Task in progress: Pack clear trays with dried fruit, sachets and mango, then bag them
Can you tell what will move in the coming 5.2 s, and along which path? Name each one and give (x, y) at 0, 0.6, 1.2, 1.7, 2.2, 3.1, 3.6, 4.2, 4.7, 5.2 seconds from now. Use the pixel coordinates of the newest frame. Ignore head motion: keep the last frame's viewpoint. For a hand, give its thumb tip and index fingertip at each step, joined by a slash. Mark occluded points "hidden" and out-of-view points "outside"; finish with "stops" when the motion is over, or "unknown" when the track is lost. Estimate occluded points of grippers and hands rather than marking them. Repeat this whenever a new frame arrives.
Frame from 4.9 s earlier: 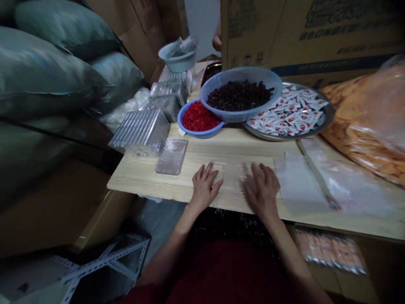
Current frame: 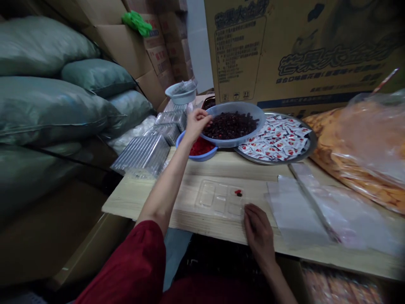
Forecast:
red dried fruit pieces: hidden hidden hidden hidden hidden hidden (194, 142) (238, 209) (234, 204) (234, 204)
left hand: (208, 119)/(205, 118) (204, 146)/(203, 144) (225, 179)/(226, 178) (235, 200)/(239, 201) (195, 131)/(196, 125) (194, 137)/(192, 137) (195, 140)/(194, 141) (239, 212)/(241, 210) (212, 195)/(214, 193) (199, 182)/(201, 178)
right hand: (247, 218)/(244, 211) (246, 218)/(244, 210) (249, 218)/(245, 210) (243, 216)/(242, 203) (251, 213)/(249, 209) (251, 214)/(249, 209) (250, 214)/(248, 210) (253, 214)/(249, 210) (275, 213)/(272, 200) (270, 154)/(269, 148)

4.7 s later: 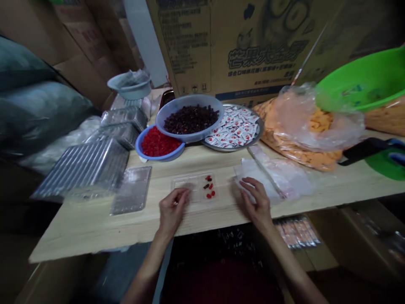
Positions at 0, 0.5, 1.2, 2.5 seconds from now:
white and red sachet: hidden hidden (235, 142) (195, 181)
white and red sachet: hidden hidden (236, 144) (190, 193)
left hand: (187, 193)/(189, 190) (170, 183)/(172, 179) (181, 189)/(182, 183) (191, 193)/(189, 188)
right hand: (243, 192)/(239, 182) (233, 142)/(231, 137) (225, 142)/(227, 149) (205, 200)/(204, 184)

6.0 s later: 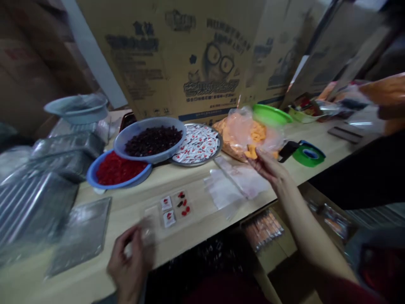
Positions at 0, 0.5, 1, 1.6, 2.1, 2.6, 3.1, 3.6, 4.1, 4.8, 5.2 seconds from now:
clear plastic lid: hidden hidden hidden hidden hidden hidden hidden hidden (82, 234) (86, 248) (157, 223)
orange mango piece: (249, 154) (153, 230) (148, 212) (137, 220) stops
orange mango piece: (253, 151) (168, 224) (178, 212) (173, 218) (153, 219) (149, 219) (146, 223) (143, 229) stops
left hand: (140, 233)/(137, 228) (168, 229)/(162, 229) (150, 215)/(153, 210) (172, 217)/(171, 214) (151, 216)/(150, 212) (154, 220)/(149, 215) (145, 219)/(153, 211) (143, 220)/(148, 214) (103, 232)/(100, 234) (87, 253)/(91, 260) (135, 234)/(141, 239)
right hand: (253, 149)/(252, 148) (171, 218)/(168, 212) (180, 208)/(178, 206) (175, 209)/(169, 211) (180, 204)/(176, 203) (180, 207)/(177, 204) (174, 200)/(172, 199) (185, 199)/(184, 204) (213, 211)/(213, 210) (192, 220)/(190, 212) (181, 222)/(178, 215)

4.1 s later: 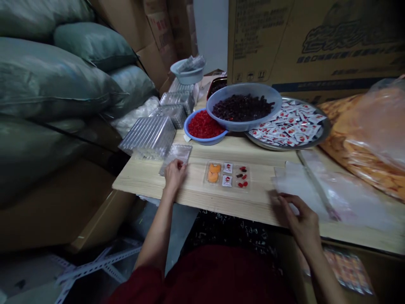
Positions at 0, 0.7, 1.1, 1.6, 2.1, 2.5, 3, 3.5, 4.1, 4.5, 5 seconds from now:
clear compartment tray: (227, 175) (227, 175) (227, 175) (227, 175) (228, 169) (242, 189) (238, 188) (234, 190) (259, 185) (257, 186) (265, 190)
clear plastic lid: (176, 160) (185, 169) (227, 179) (228, 175) (227, 170) (237, 189) (233, 188) (231, 189) (253, 185) (250, 185) (258, 190)
red dried fruit piece: (243, 168) (243, 168) (243, 168) (243, 168) (243, 163) (247, 168) (253, 175) (248, 176) (273, 171) (271, 169) (278, 172)
dark dried fruit piece: (244, 171) (244, 171) (244, 171) hidden hidden hidden (248, 177) (244, 178) (268, 172) (265, 170) (273, 174)
dark dried fruit piece: (239, 176) (239, 176) (239, 176) (239, 176) (239, 170) (243, 175) (248, 184) (245, 185) (269, 180) (267, 178) (274, 182)
red dried fruit piece: (244, 177) (244, 177) (244, 177) hidden hidden hidden (255, 183) (251, 184) (276, 180) (274, 177) (282, 183)
red dried fruit pieces: (243, 184) (243, 184) (243, 184) (243, 184) (242, 177) (251, 183) (266, 192) (259, 193) (292, 191) (290, 188) (297, 192)
white and red sachet: (228, 168) (228, 168) (228, 168) (228, 168) (228, 162) (244, 182) (238, 180) (233, 182) (259, 176) (256, 177) (265, 180)
white and red sachet: (227, 181) (227, 181) (227, 181) (227, 181) (227, 175) (241, 197) (240, 195) (236, 196) (262, 192) (260, 192) (268, 196)
orange mango piece: (215, 169) (215, 169) (215, 169) (215, 169) (216, 163) (232, 182) (225, 185) (220, 187) (246, 183) (243, 184) (252, 187)
orange mango piece: (213, 177) (213, 177) (213, 177) (213, 177) (214, 171) (226, 193) (225, 196) (221, 199) (245, 195) (242, 195) (251, 200)
left hand: (185, 165)/(183, 165) (186, 172)/(186, 177) (212, 178)/(213, 184) (210, 165)/(207, 163) (209, 163)/(210, 161) (221, 179)/(216, 177) (224, 189)/(223, 183) (220, 190)/(219, 184) (241, 184)/(238, 179) (239, 184)/(236, 178) (248, 190)/(241, 182)
right hand: (281, 201)/(279, 200) (257, 195)/(255, 187) (248, 191)/(244, 183) (248, 173)/(249, 165) (247, 165)/(245, 160) (261, 185)/(255, 180) (277, 201)/(278, 196) (291, 203)/(287, 203) (296, 195)/(295, 194) (291, 194)/(293, 202) (299, 188)/(298, 191)

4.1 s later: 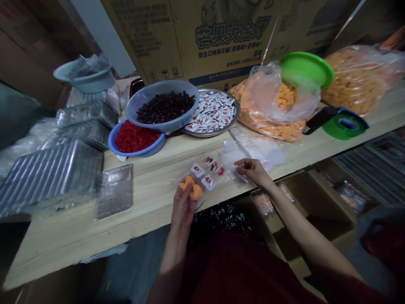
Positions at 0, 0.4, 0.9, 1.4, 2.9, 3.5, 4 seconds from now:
clear compartment tray: (202, 177) (201, 178) (207, 179) (215, 186) (235, 170) (238, 169) (238, 175)
clear plastic lid: (202, 177) (201, 178) (207, 179) (215, 186) (234, 170) (237, 169) (237, 175)
red dried fruit piece: (208, 160) (206, 158) (211, 159) (218, 167) hidden hidden hidden
dark dried fruit piece: (210, 160) (208, 159) (214, 160) (221, 168) hidden hidden hidden
dark dried fruit piece: (211, 167) (210, 166) (215, 167) (222, 176) hidden hidden hidden
red dried fruit piece: (215, 165) (213, 163) (219, 166) (225, 174) hidden hidden hidden
red dried fruit pieces: (221, 171) (219, 169) (224, 172) (231, 180) (251, 171) (256, 172) hidden
white and red sachet: (197, 170) (195, 171) (202, 172) (209, 180) (232, 167) (237, 164) hidden
white and red sachet: (208, 182) (207, 181) (213, 183) (221, 191) hidden hidden hidden
orange mango piece: (187, 183) (185, 184) (191, 185) (197, 193) (224, 174) (228, 173) hidden
orange mango piece: (196, 192) (194, 193) (200, 194) (207, 203) (230, 181) hidden hidden
clear plastic bag: (236, 162) (238, 162) (235, 161) (234, 161) (239, 166) (238, 170) (236, 175)
left hand: (192, 182)/(190, 178) (190, 183)/(188, 178) (198, 185)/(193, 180) (206, 192)/(202, 188) (217, 177)/(217, 173) (223, 184)/(222, 186) (213, 174)/(213, 181)
right hand: (236, 168)/(236, 167) (232, 169)/(237, 174) (235, 162)/(236, 164) (231, 165)/(232, 168) (235, 185)/(231, 183) (223, 205)/(223, 185) (245, 186)/(239, 170)

